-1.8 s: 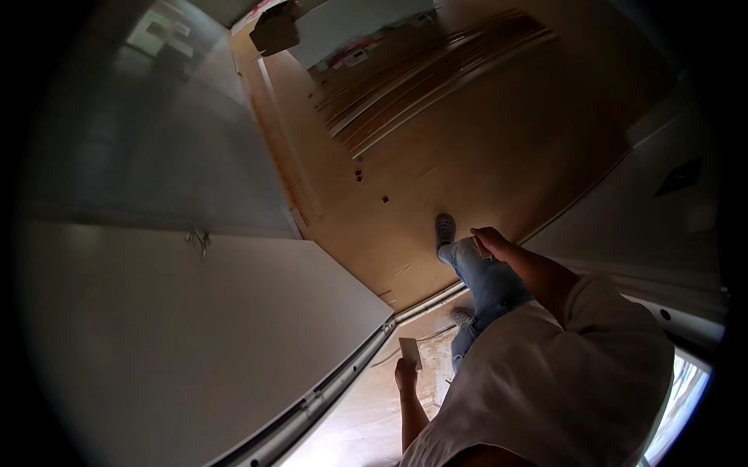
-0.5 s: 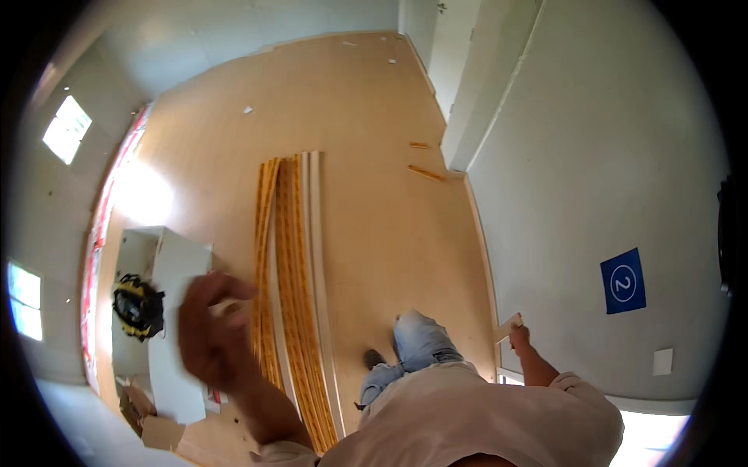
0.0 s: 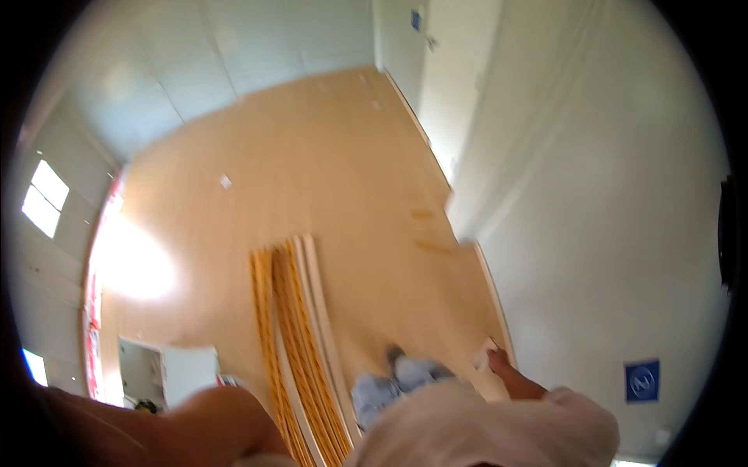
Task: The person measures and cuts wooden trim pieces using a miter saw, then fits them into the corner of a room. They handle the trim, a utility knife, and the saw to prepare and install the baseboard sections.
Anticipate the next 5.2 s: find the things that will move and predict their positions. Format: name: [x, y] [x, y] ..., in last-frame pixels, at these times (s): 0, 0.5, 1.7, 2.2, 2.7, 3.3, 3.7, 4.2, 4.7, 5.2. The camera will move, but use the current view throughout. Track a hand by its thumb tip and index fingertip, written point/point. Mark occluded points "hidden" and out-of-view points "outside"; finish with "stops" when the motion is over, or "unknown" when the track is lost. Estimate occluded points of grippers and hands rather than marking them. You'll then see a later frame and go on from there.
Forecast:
short wide wooden baseboard piece: [484, 354] hidden [318, 107] [309, 93] [294, 99] [312, 70] [328, 63] [356, 76] [370, 96] [378, 93]
tiny wooden trim piece: hidden hidden hidden [341, 101] hidden hidden hidden hidden hidden [377, 102]
long wooden baseboard: [339, 71] [339, 71] [339, 71] [339, 71] [339, 71] [339, 71] [339, 71] [339, 71] [339, 71] [350, 97]
left hand: [224, 446]/[226, 419] [186, 86]/[191, 79] [313, 120]/[313, 123] [309, 96]/[308, 98] [292, 100]/[290, 103] [309, 72]/[308, 74] [325, 64]/[325, 65] [352, 77]/[353, 79] [369, 98]/[370, 99] [350, 98]/[349, 96]
right hand: [487, 351]/[489, 358] [427, 284]/[426, 290] [323, 112]/[326, 117] [342, 96]/[338, 101] [350, 92]/[349, 94] [353, 85]/[358, 88] [359, 84]/[363, 88] [373, 93]/[374, 95] [372, 100]/[374, 101] [379, 95]/[381, 96]

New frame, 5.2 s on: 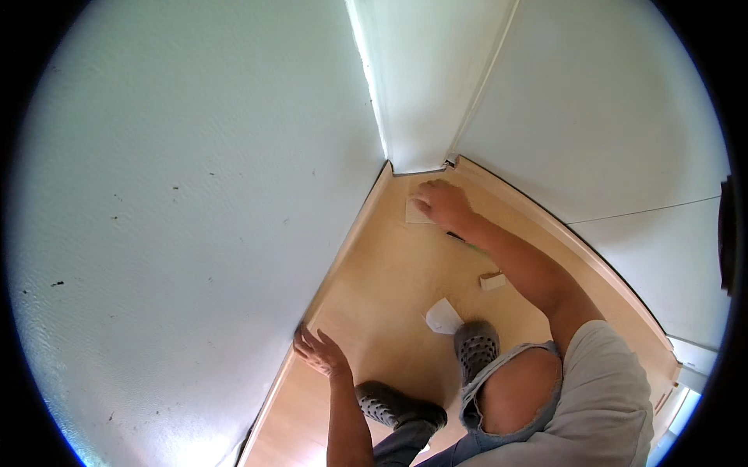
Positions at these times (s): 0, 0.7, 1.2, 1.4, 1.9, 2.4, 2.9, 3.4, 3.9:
long wooden baseboard: [310, 319] [313, 327] [306, 336] [306, 338] [311, 335] [305, 346] [311, 339] [311, 335] [310, 333]
left hand: [318, 329]/[303, 324] [318, 339]/[309, 336] [299, 363]/[290, 364] [302, 360]/[293, 362] [307, 360]/[301, 358] [298, 378]/[293, 377] [307, 367]/[300, 365] [306, 357]/[298, 357] [303, 355]/[295, 355]
right hand: [416, 204]/[425, 196] [374, 218]/[382, 226] [361, 210]/[371, 218] [364, 204]/[372, 213] [357, 212]/[365, 228] [361, 213]/[372, 225] [376, 189]/[384, 203] [375, 182]/[381, 194] [376, 184]/[382, 193]

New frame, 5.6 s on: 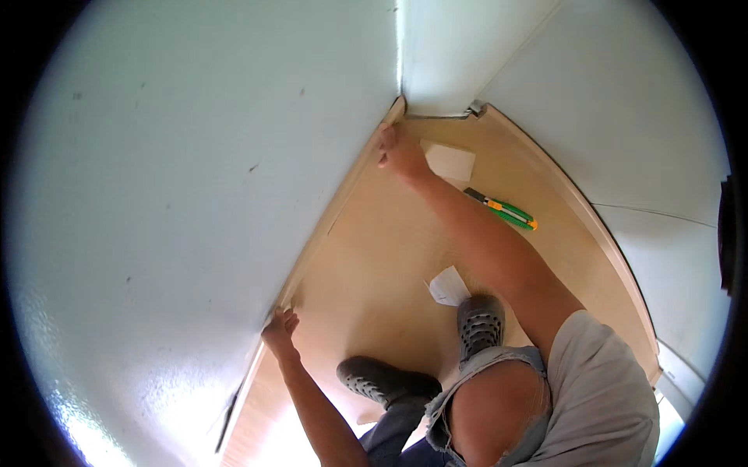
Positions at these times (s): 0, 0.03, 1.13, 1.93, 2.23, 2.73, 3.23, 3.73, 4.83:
short wide wooden baseboard piece: [450, 162] [450, 162] [450, 162] [450, 162] [450, 162] [450, 162] [438, 160] [431, 112] [422, 122]
left hand: [277, 307]/[284, 308] [278, 308]/[285, 310] [276, 306]/[294, 307] [279, 302]/[290, 302] [275, 304]/[295, 304] [279, 304]/[289, 303] [276, 302]/[298, 303] stops
right hand: [376, 136]/[382, 135] [376, 134]/[381, 135] [382, 123]/[376, 135] [376, 133]/[374, 138] [371, 153]/[380, 167] [372, 157]/[381, 163] [460, 166]/[472, 147] [443, 119]/[470, 111] [427, 106]/[432, 127]

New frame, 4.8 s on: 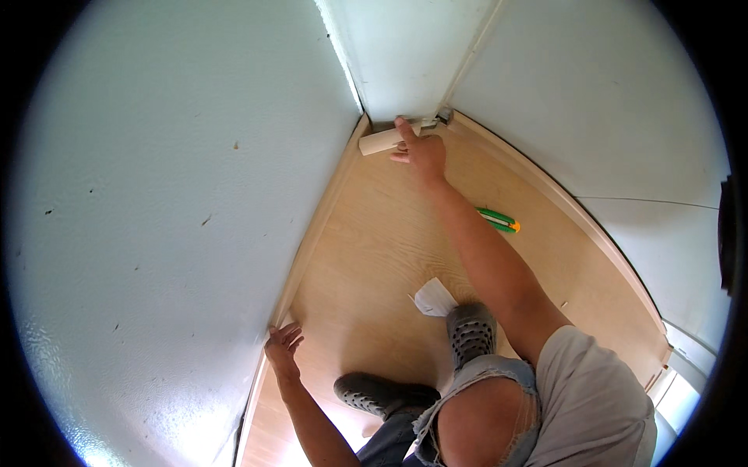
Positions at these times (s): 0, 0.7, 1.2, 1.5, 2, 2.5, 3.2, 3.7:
short wide wooden baseboard piece: [388, 139] [404, 125] [404, 124] [400, 128] [400, 127] [417, 143] stops
long wooden baseboard: [282, 306] [282, 306] [283, 305] [285, 305] [284, 304] [290, 302] [285, 389] hidden
left hand: [269, 326]/[294, 325] [268, 327]/[292, 325] [270, 326]/[293, 324] [271, 326]/[294, 323] [290, 311]/[286, 315] [294, 308]/[280, 305] [284, 426]/[272, 414] unknown
right hand: [396, 120]/[406, 140] [371, 118]/[376, 134] [378, 120]/[376, 131] [381, 123]/[380, 133] [382, 122]/[381, 135] [407, 142]/[404, 150] [569, 289]/[564, 282] [636, 460]/[630, 463]

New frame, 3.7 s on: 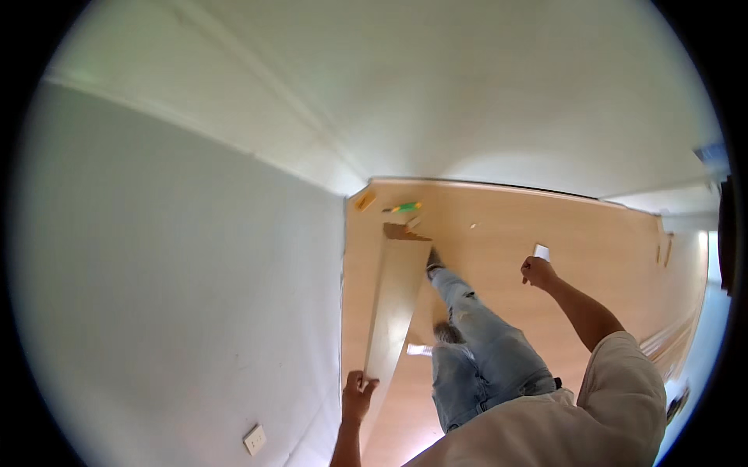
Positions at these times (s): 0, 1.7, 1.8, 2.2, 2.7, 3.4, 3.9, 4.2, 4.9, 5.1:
long wooden baseboard: [385, 347] [703, 290] [709, 290] [711, 284] [714, 270] hidden hidden hidden hidden hidden
left hand: [375, 382]/[364, 377] [692, 317]/[688, 314] [700, 313]/[696, 309] [706, 301]/[702, 296] [713, 280]/[709, 275] unknown
right hand: [524, 268]/[524, 273] [627, 412]/[625, 411] [606, 425]/[604, 428] [641, 383]/[638, 386] [697, 350]/[696, 349] [700, 336]/[700, 334] unknown

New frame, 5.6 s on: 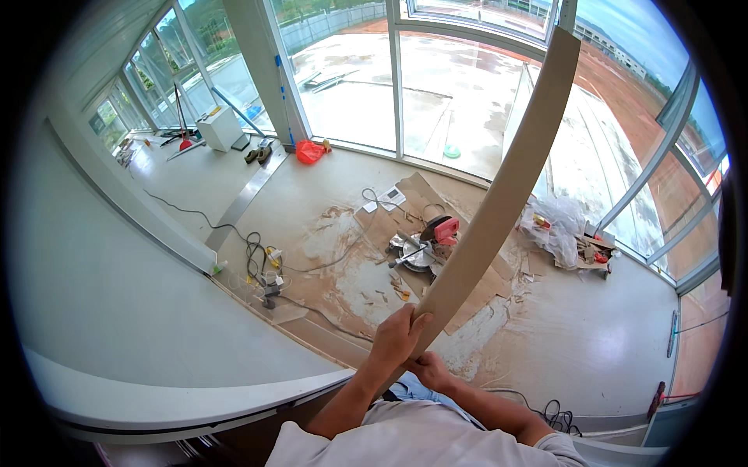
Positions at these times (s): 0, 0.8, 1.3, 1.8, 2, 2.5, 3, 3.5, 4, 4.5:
long wooden baseboard: [438, 306] [521, 233] [500, 221] [398, 229] [382, 239] [359, 226] [343, 233] [364, 238] [362, 230] [372, 232]
left hand: [430, 317]/[415, 321] [499, 268]/[485, 269] [485, 235]/[472, 230] [395, 215]/[380, 215] [390, 223]/[375, 223] [334, 214]/[326, 216] [333, 230]/[327, 228] [358, 239]/[360, 238] [364, 232]/[364, 229] [370, 233]/[374, 231]
right hand: [402, 358]/[398, 358] [606, 122]/[611, 114] [635, 172]/[641, 173] [610, 272]/[606, 271] [544, 289]/[535, 291] [489, 276]/[479, 279] [391, 264]/[389, 268] [365, 243]/[362, 247] [392, 266]/[392, 270] [398, 277]/[397, 280]

